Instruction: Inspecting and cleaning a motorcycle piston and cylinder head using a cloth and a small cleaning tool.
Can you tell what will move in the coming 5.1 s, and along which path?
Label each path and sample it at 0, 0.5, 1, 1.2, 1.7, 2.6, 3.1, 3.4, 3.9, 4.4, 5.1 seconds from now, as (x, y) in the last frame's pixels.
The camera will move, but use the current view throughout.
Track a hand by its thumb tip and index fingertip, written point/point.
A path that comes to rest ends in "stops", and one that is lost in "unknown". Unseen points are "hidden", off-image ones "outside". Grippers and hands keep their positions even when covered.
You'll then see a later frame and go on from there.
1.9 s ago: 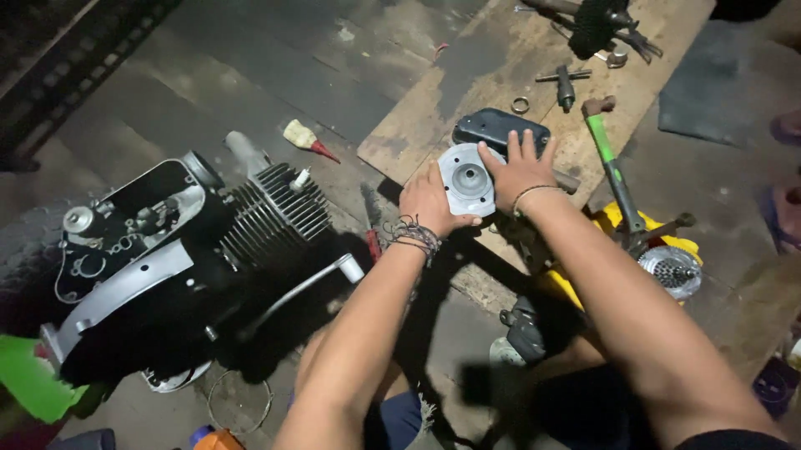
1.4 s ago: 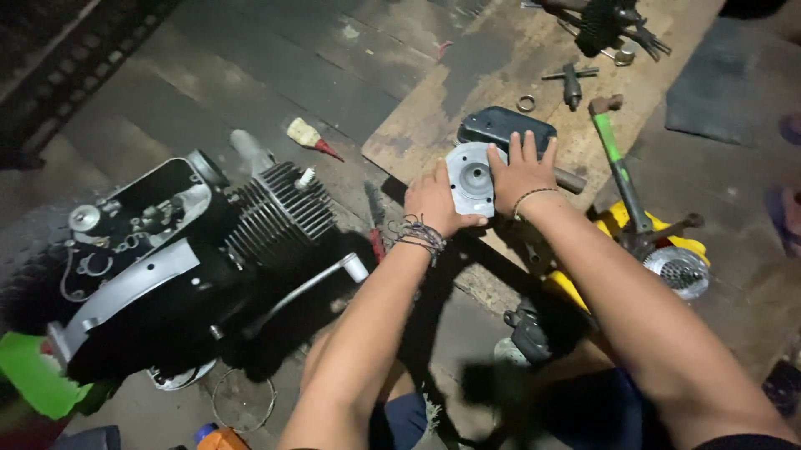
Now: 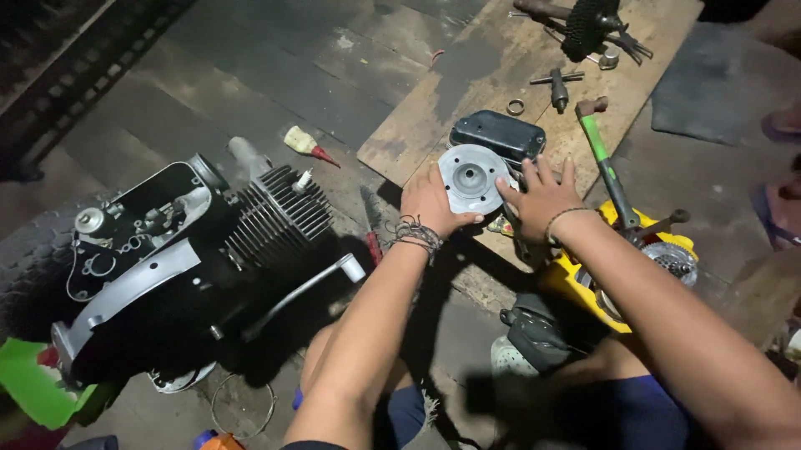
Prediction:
left hand: (477, 215)/(432, 164) (487, 216)/(430, 165) (470, 223)/(424, 168) (483, 220)/(429, 184) (469, 219)/(425, 181) (474, 225)/(436, 151) (476, 219)/(441, 150) (460, 223)/(446, 139) (466, 227)/(437, 147) (460, 228)/(444, 152) (468, 231)/(450, 148)
right hand: (520, 220)/(504, 183) (514, 226)/(493, 192) (519, 237)/(489, 196) (520, 234)/(489, 197) (515, 238)/(487, 198) (510, 236)/(481, 205) (517, 231)/(486, 200) stops

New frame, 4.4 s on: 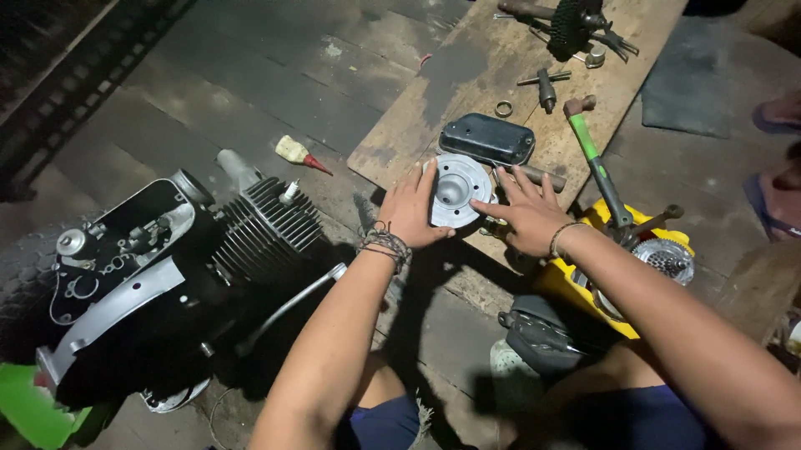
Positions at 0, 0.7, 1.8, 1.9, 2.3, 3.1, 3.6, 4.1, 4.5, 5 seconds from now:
right hand: (510, 235)/(478, 204) (512, 236)/(475, 201) (512, 233)/(476, 202) (505, 239)/(471, 208) (502, 236)/(465, 208) (507, 238)/(477, 205) (510, 233)/(487, 199) (504, 255)/(468, 223) (500, 251)/(466, 220) (513, 229)/(483, 195)

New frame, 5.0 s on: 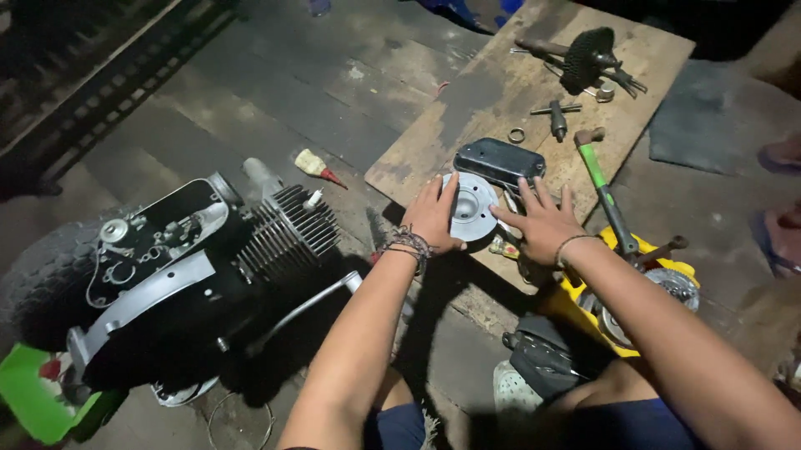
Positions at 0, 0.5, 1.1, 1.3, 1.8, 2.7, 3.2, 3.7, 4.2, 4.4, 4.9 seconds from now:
left hand: (463, 247)/(454, 173) (480, 245)/(453, 174) (470, 247)/(453, 174) (469, 249)/(454, 173) (463, 251)/(453, 174) (480, 239)/(449, 170) (478, 244)/(453, 170) (472, 244)/(457, 169) (480, 238)/(454, 170) (476, 239)/(450, 172) (472, 242)/(449, 174)
right hand: (525, 244)/(497, 211) (508, 264)/(475, 232) (518, 250)/(489, 215) (514, 257)/(483, 222) (519, 256)/(489, 219) (528, 258)/(498, 218) (524, 259)/(493, 229) (525, 256)/(496, 223) (519, 256)/(490, 222) (530, 245)/(506, 208) (523, 261)/(495, 227)

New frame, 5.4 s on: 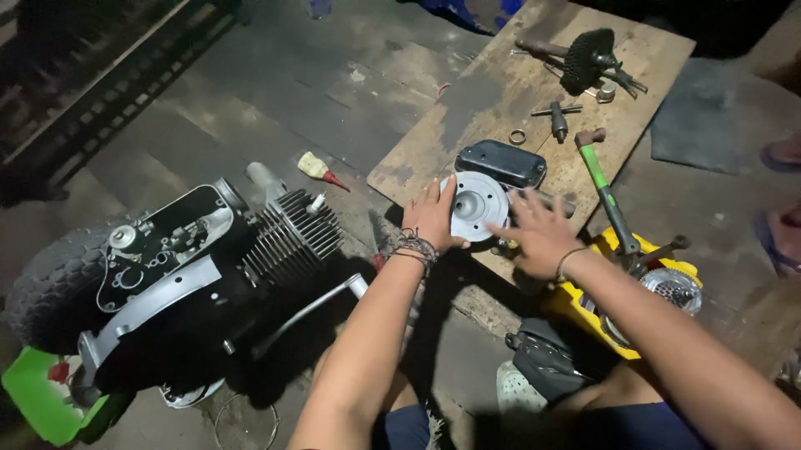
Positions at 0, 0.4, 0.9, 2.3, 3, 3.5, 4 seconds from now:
right hand: (516, 258)/(489, 226) (507, 259)/(477, 227) (517, 250)/(493, 218) (517, 260)/(489, 225) (523, 260)/(491, 224) (529, 248)/(504, 211) (505, 265)/(476, 227)

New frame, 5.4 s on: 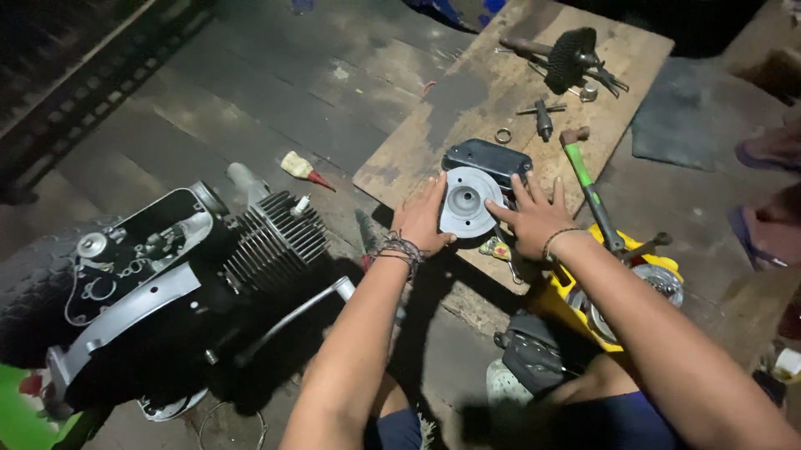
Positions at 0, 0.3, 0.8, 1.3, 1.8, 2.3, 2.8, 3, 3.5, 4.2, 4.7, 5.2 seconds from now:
left hand: (454, 236)/(442, 171) (456, 236)/(443, 172) (457, 235)/(444, 172) (460, 235)/(446, 171) (461, 236)/(445, 171) (462, 238)/(445, 172) (459, 235)/(445, 171) (459, 234)/(444, 173) (461, 235)/(445, 173) (461, 235)/(429, 166) (453, 227)/(421, 165) (463, 233)/(428, 162)
right hand: (522, 237)/(490, 203) (514, 241)/(492, 201) (513, 252)/(488, 214) (505, 259)/(476, 219) (512, 257)/(475, 229) (512, 258)/(477, 229) (520, 258)/(494, 223) (519, 236)/(499, 199) (513, 219)/(499, 185) (444, 202)/(445, 177) (443, 222)/(438, 202) (462, 205)/(453, 189)

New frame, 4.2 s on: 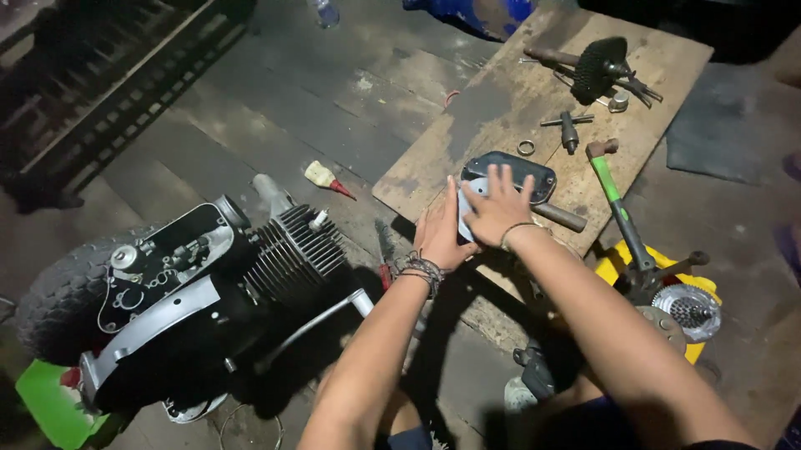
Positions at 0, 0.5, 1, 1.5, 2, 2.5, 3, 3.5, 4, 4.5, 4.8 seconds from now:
right hand: (464, 212)/(466, 186) (462, 232)/(458, 212) (482, 216)/(474, 199) (494, 208)/(501, 181) (504, 209)/(507, 184) (505, 274)/(494, 245) (484, 251)/(473, 227) (519, 248)/(512, 229) (485, 214)/(484, 192) (514, 223)/(518, 195) (515, 273)/(512, 237)

